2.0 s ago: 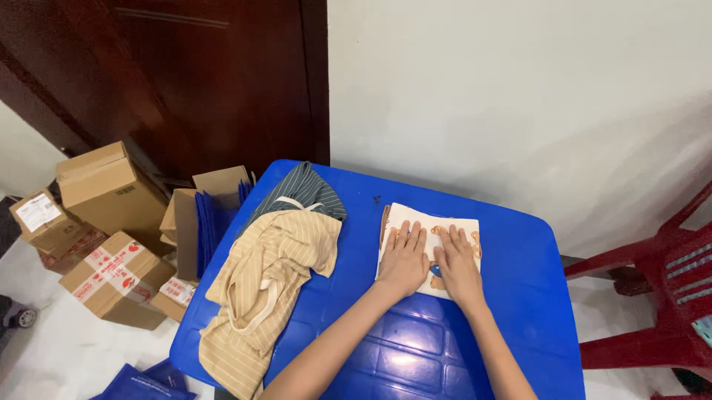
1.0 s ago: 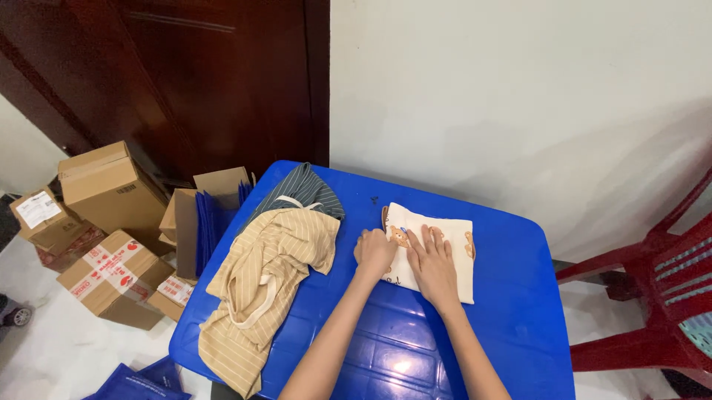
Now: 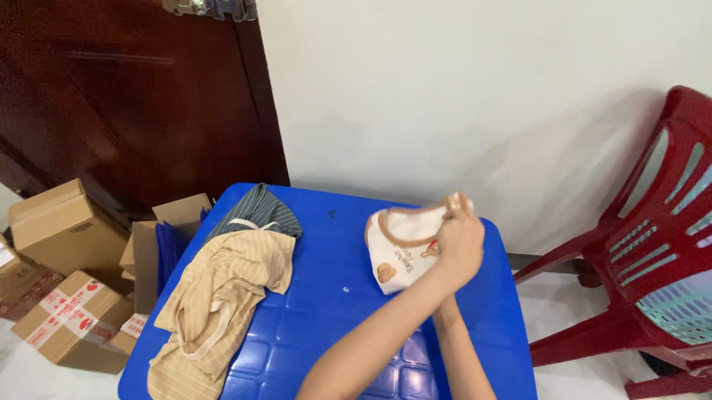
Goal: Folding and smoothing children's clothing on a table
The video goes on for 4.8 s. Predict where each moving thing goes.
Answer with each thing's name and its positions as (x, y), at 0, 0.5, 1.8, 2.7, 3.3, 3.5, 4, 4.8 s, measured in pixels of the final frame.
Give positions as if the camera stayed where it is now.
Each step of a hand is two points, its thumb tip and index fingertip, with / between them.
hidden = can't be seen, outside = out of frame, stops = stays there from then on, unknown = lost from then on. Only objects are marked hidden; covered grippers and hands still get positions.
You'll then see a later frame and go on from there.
white bear-print shirt: (409, 244) (437, 267) (444, 273) (448, 274) (447, 272) (449, 271) (457, 250) (449, 253)
left hand: (470, 218)/(459, 208) (476, 269)/(472, 258) (404, 250)/(400, 231) (409, 274)/(398, 253) (402, 284)/(397, 255) (404, 280)/(397, 252) (417, 261)/(412, 237) (218, 310)/(193, 288)
right hand: (462, 244)/(445, 246) (486, 244)/(470, 250) (477, 257)/(488, 256) (484, 275)/(503, 272) (478, 297)/(496, 275) (475, 289)/(493, 275) (493, 266)/(512, 256) (427, 267)/(441, 246)

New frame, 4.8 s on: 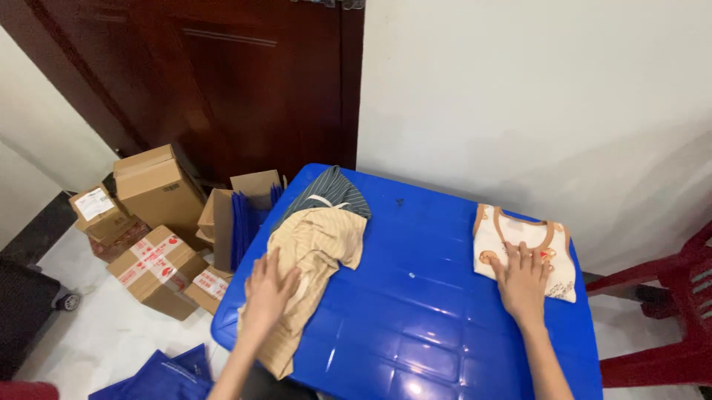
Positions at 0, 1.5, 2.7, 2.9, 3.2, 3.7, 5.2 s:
white bear-print shirt: (523, 249) (528, 264) stops
beige striped T-shirt: (303, 278) outside outside outside outside outside (408, 342)
left hand: (299, 270)/(277, 248) (253, 380)/(246, 248) outside (323, 396)/(335, 370) (284, 384)/(309, 355) outside (402, 295)/(393, 262)
right hand: (493, 261)/(510, 243) (365, 368)/(368, 342) outside outside outside outside (435, 311)/(455, 289)

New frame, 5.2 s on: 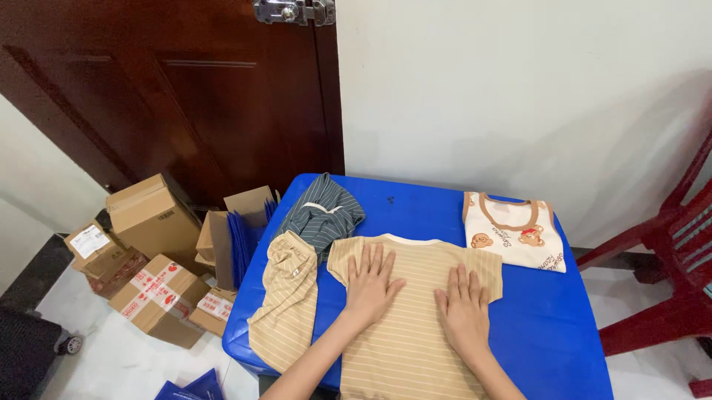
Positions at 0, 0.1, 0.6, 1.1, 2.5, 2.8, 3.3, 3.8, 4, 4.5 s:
beige striped T-shirt: (415, 320) (416, 319) (415, 305) (415, 305) (415, 305) (415, 317) (413, 321) (415, 326) (415, 333) (415, 337)
left hand: (404, 280)/(392, 251) (405, 280)/(393, 251) (403, 279)/(392, 251) (404, 278)/(394, 250) (333, 229)/(325, 204) (392, 266)/(385, 243) (404, 287)/(401, 262) (416, 321)/(411, 292) (398, 319)/(387, 288) (394, 351)/(383, 315)
right hand: (437, 291)/(453, 269) (437, 292)/(453, 269) (496, 239)/(511, 222) (496, 237)/(508, 221) (439, 270)/(449, 246) (440, 271)/(448, 250) (410, 290)/(420, 266) (424, 313)/(431, 285) (440, 318)/(448, 290) (449, 352)/(456, 320)

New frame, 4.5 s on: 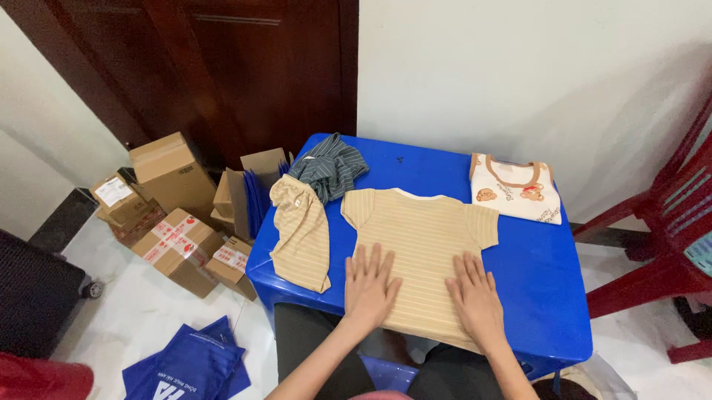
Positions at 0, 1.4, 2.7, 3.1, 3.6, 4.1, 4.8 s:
left hand: (400, 277)/(391, 250) (354, 315)/(350, 326) (395, 263)/(397, 254) (399, 224)/(390, 205) (412, 222)/(407, 203) (404, 209)/(396, 189) (407, 214)/(399, 193)
right hand: (449, 281)/(457, 257) (485, 345)/(486, 348) (451, 279)/(449, 268) (437, 238)/(442, 219) (422, 227)/(427, 208) (429, 214)/(440, 197) (442, 223)/(453, 203)

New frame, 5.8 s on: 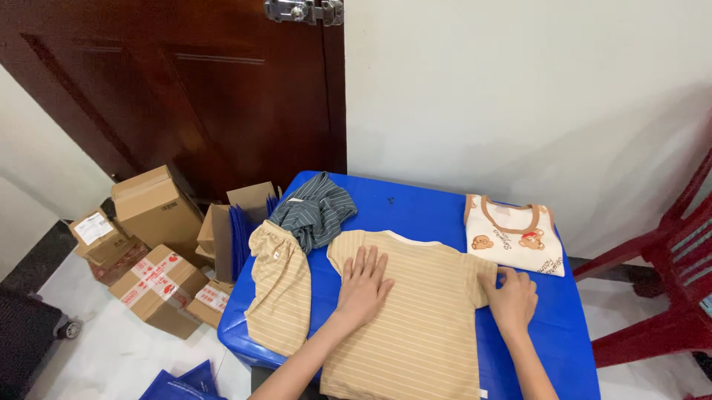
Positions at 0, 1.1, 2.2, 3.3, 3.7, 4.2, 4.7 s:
beige striped T-shirt: (407, 317) (395, 315) (387, 312) (391, 311) (391, 311) (391, 306) (394, 299)
left hand: (392, 279)/(385, 253) outside outside/(432, 395) (416, 395)/(422, 388) (328, 338)/(326, 326) (318, 338)/(318, 326) (331, 344)/(326, 337)
right hand: (483, 275)/(497, 274) (478, 252)/(489, 240) (425, 237)/(426, 233) (418, 275)/(426, 251) (391, 264)/(387, 248) (332, 236)/(329, 231) (328, 223)/(327, 229)

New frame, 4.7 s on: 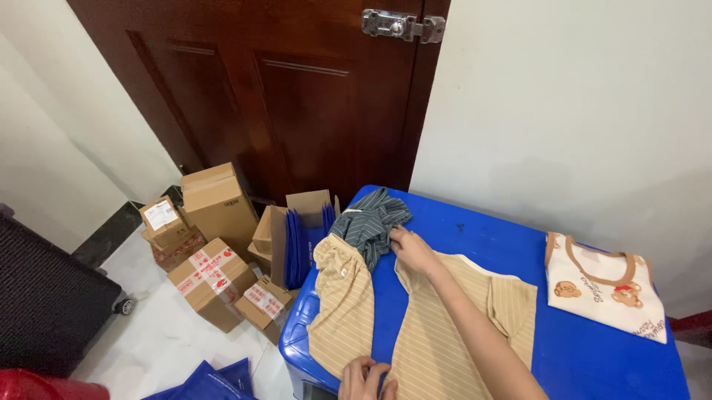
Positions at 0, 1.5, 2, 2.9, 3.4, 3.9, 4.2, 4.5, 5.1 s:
beige striped T-shirt: (462, 337) (474, 347) stops
left hand: (395, 376)/(389, 367) outside outside outside outside outside outside/(423, 390) (418, 398)/(425, 387) (461, 284)/(449, 260)
right hand: (395, 243)/(392, 249) (476, 272)/(460, 270) (450, 272)/(444, 258) (470, 272)/(474, 270) (472, 265)/(473, 262) (472, 266)/(476, 257) (430, 283)/(440, 263) (455, 281)/(458, 258) (485, 295)/(497, 278)

